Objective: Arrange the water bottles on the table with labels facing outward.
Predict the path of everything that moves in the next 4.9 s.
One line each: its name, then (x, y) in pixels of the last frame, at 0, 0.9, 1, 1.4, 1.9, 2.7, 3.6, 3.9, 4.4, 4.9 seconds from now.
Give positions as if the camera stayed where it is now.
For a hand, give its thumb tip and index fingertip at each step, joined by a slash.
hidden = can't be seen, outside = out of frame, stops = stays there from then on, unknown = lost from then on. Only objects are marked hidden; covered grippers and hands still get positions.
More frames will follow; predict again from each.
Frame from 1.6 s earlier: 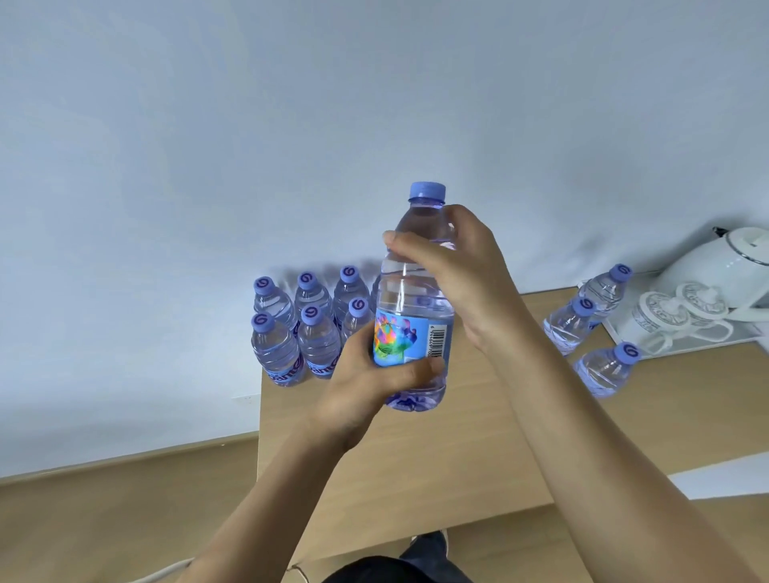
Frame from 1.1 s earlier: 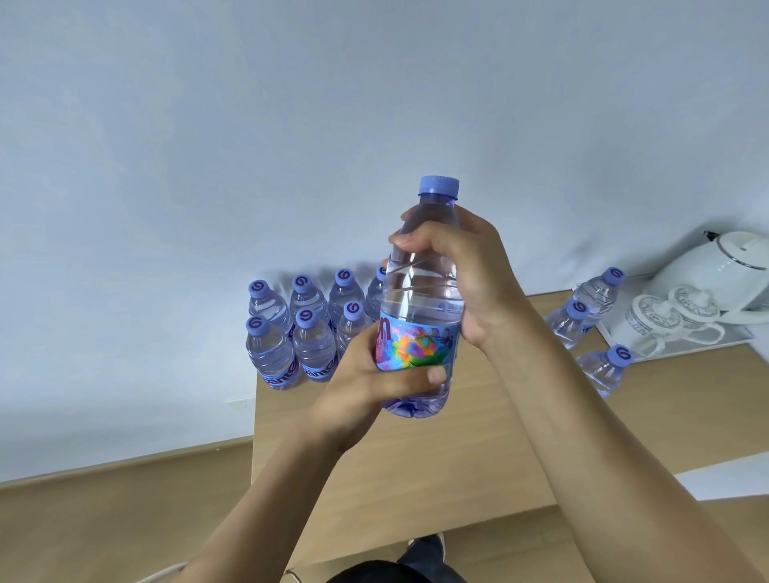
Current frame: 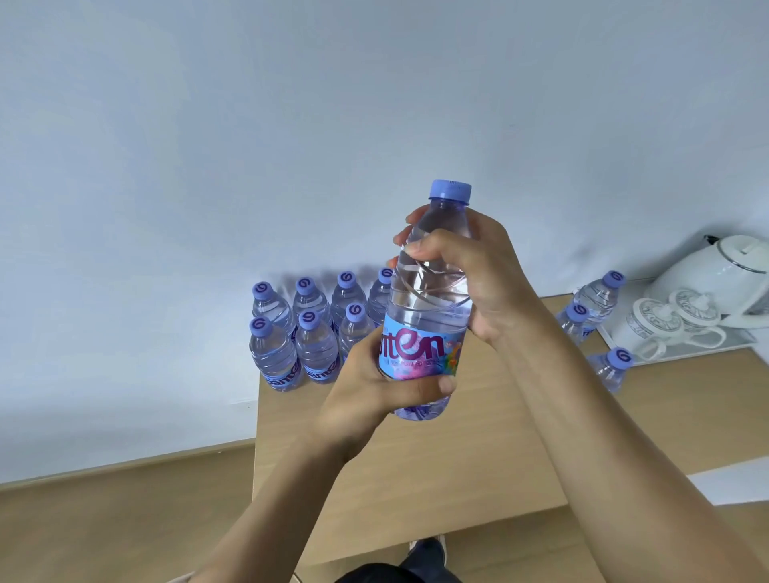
clear water bottle with blue cap and label: (430, 303) (436, 306) (436, 304) (414, 301) (388, 320) (350, 428) (284, 441) (282, 444) (280, 406) (280, 390)
left hand: (454, 385)/(439, 350) (468, 395)/(445, 354) (466, 396)/(446, 352) (458, 380)/(427, 339) (422, 404)/(406, 367) (369, 503)/(362, 452) (302, 502)/(286, 455) (304, 480)/(283, 436) (300, 437)/(280, 401) (297, 421)/(277, 389)
right hand: (410, 251)/(410, 232) (413, 256)/(421, 239) (413, 255)/(418, 235) (386, 246)/(405, 237) (358, 276)/(368, 265) (334, 359)/(329, 368) (265, 433)/(271, 409) (259, 449)/(262, 420) (261, 410)/(265, 378) (259, 394)/(271, 365)

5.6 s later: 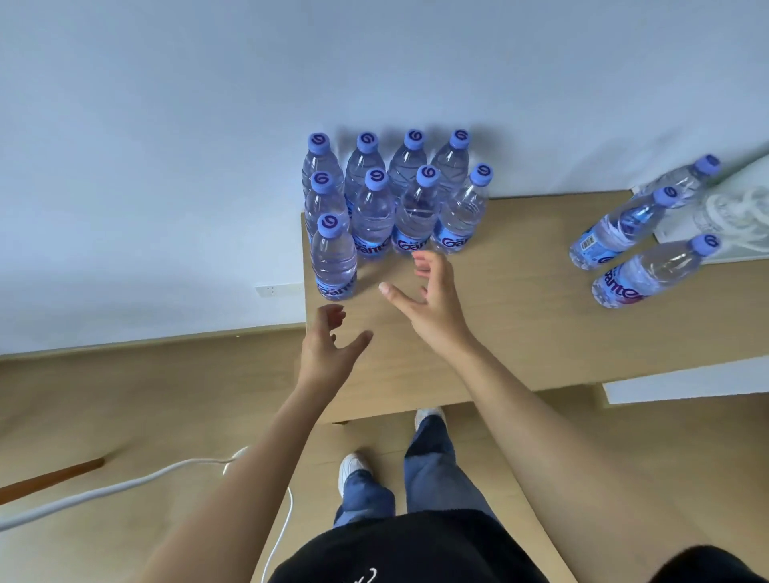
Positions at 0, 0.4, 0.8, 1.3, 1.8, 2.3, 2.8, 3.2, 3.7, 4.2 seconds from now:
clear water bottle with blue cap and label: (650, 272) (650, 272) (650, 272) (661, 277) (641, 274) (655, 216) (717, 166) (706, 168) (682, 181) (679, 182)
left hand: (370, 332)/(344, 309) (492, 342)/(472, 312) (628, 324)/(606, 295) (652, 315)/(622, 281) (684, 320)/(643, 262) (687, 268)/(655, 223) (749, 247)/(735, 196) (737, 253)/(716, 191) (732, 267)/(694, 204) (736, 277)/(682, 219)
right hand: (381, 287)/(411, 256) (563, 286)/(596, 268) (703, 271)/(742, 259) (671, 262)/(693, 247) (681, 233)/(683, 250) (732, 138)/(738, 184) outside outside outside outside

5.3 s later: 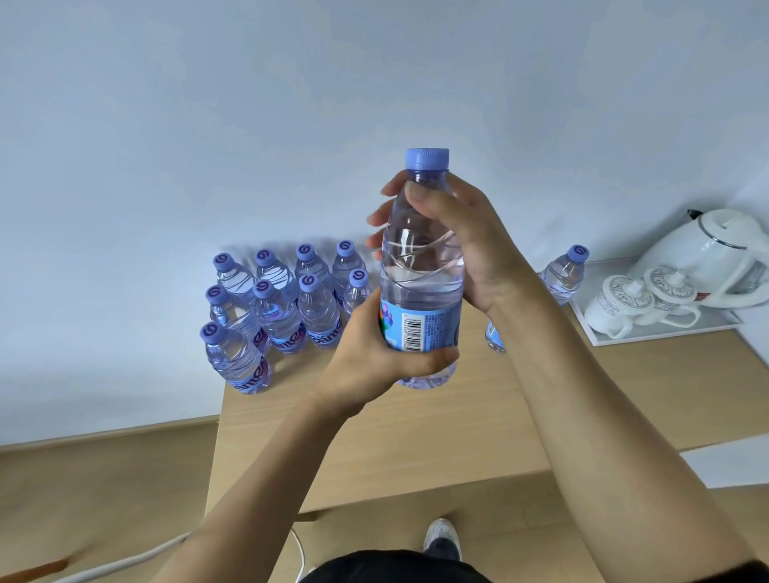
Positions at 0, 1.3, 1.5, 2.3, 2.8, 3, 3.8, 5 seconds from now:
clear water bottle with blue cap and label: (422, 270) (414, 261) (411, 262) (404, 273) (347, 316) (324, 349) (254, 394) (290, 393)
left hand: (452, 354)/(430, 314) (456, 354)/(422, 299) (441, 356)/(416, 308) (437, 363)/(408, 317) (384, 393)/(357, 353) (360, 418)/(338, 378) (287, 460)/(272, 429) (318, 429)/(290, 392)
right hand: (400, 192)/(389, 198) (385, 196)/(394, 208) (388, 193)/(393, 194) (380, 197)/(387, 208) (312, 259)/(321, 260) (286, 295)/(298, 292) (212, 351)/(233, 346) (261, 400)/(267, 370)

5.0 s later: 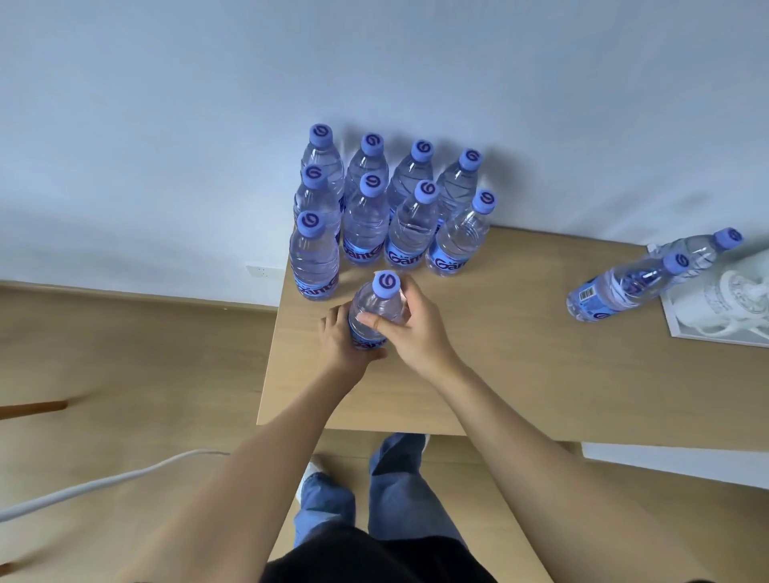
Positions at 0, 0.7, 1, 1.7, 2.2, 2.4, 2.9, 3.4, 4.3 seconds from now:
clear water bottle with blue cap and label: (376, 313) (366, 270) (364, 263) stops
clear water bottle with blue cap and label: (625, 286) (625, 286) (625, 286) (625, 286) (625, 286) (625, 286) (629, 284) (625, 285) (703, 235)
left hand: (388, 354)/(360, 308) (367, 300)/(346, 291) (365, 290)/(345, 285) (404, 326)/(382, 310) (536, 336)/(521, 309) (597, 326)/(579, 296) (618, 310)/(595, 275) (618, 320)/(594, 285) (689, 312)/(658, 272)
right hand: (360, 315)/(375, 285) (355, 274)/(371, 240) (354, 268)/(370, 231) (416, 272)/(440, 243) (605, 297)/(628, 285) (664, 287)/(685, 274) (636, 271)/(653, 254) (639, 257)/(644, 258) (758, 143)/(738, 163)

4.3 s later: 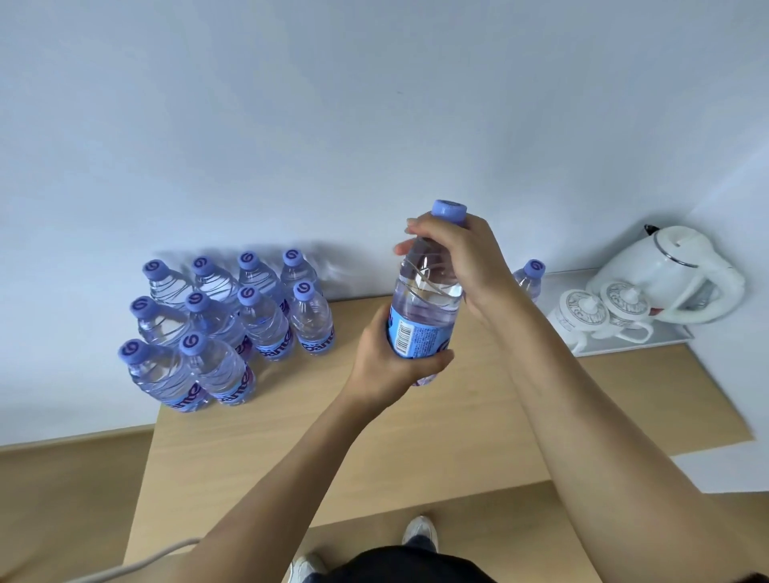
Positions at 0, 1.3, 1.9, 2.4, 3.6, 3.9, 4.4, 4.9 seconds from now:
clear water bottle with blue cap and label: (427, 295) (393, 269) (386, 264) (390, 253) (402, 257) (386, 244) (383, 259) (364, 258)
left hand: (447, 360)/(419, 329) (422, 346)/(387, 296) (421, 347)/(393, 297) (427, 343)/(390, 289) (429, 355)/(399, 305) (417, 332)/(376, 282) (414, 361)/(380, 308) (403, 348)/(359, 297)
right hand: (407, 225)/(411, 239) (356, 213)/(388, 209) (354, 209)/(371, 196) (359, 212)/(376, 203) (368, 234)/(373, 192) (340, 210)/(382, 184) (353, 231)/(362, 190) (319, 223)/(356, 188)

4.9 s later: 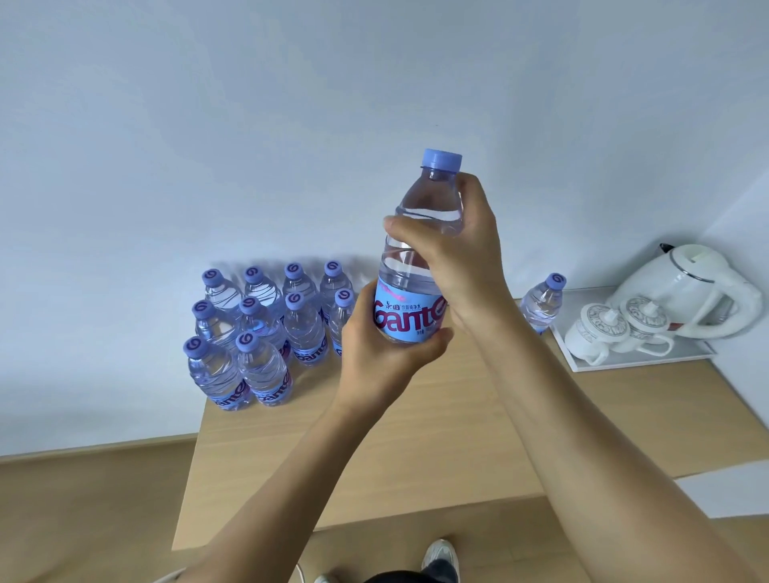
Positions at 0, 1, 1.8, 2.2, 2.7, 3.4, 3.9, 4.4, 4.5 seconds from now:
clear water bottle with blue cap and label: (419, 255) (340, 312) (309, 373) (311, 403) (309, 393) (311, 372) (312, 361) stops
left hand: (449, 333)/(409, 291) (372, 390)/(352, 358) (336, 429)/(309, 392) (335, 445)/(308, 408) (334, 420)/(303, 383) (327, 399)/(305, 387) (325, 388)/(306, 382) (330, 386)/(305, 376) (333, 396)/(302, 382)
right hand: (387, 224)/(416, 197) (310, 282)/(323, 266) (284, 363)/(294, 357) (286, 408)/(294, 378) (286, 399)/(293, 369) (293, 376)/(299, 341) (296, 367)/(304, 334) stops

